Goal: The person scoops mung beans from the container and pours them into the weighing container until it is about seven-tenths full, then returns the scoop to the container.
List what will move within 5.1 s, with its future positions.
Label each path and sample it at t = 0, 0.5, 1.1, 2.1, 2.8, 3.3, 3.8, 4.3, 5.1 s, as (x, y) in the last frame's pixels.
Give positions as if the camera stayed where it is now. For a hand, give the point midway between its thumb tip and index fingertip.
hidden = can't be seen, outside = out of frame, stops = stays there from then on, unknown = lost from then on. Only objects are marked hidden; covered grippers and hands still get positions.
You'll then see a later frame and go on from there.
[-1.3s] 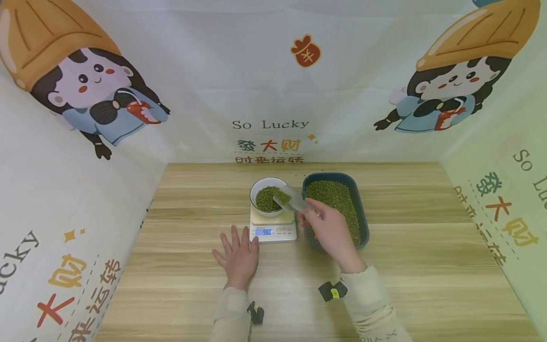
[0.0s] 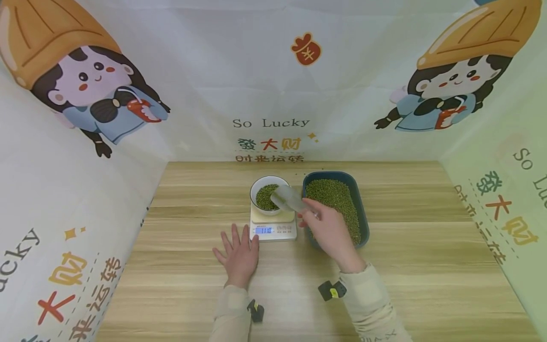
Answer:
translucent plastic scoop: (288, 199) (288, 199) (288, 199) (364, 231) (353, 227) (343, 209) (338, 206) (332, 205) (327, 204)
right hand: (295, 201) (295, 201) (297, 201) (372, 206) (348, 231) (339, 214) (329, 212) (325, 214) (323, 215)

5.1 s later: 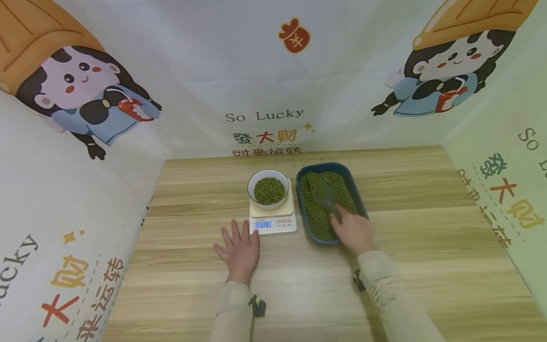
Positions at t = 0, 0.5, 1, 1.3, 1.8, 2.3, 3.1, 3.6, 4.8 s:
translucent plastic scoop: (326, 197) (326, 195) (327, 192) (327, 192) (329, 192) (337, 195) (342, 188) (345, 188) (326, 165)
right hand: (322, 207) (324, 209) (326, 208) (327, 207) (329, 211) (334, 217) (338, 212) (344, 209) (328, 182)

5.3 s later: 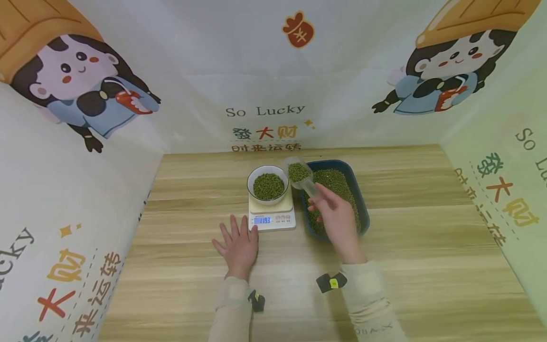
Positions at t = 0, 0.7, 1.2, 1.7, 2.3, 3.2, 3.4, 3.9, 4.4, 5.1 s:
translucent plastic scoop: (302, 178) (290, 185) (288, 187) (287, 187) (285, 188) stops
right hand: (307, 187) (295, 195) (293, 198) (292, 198) stops

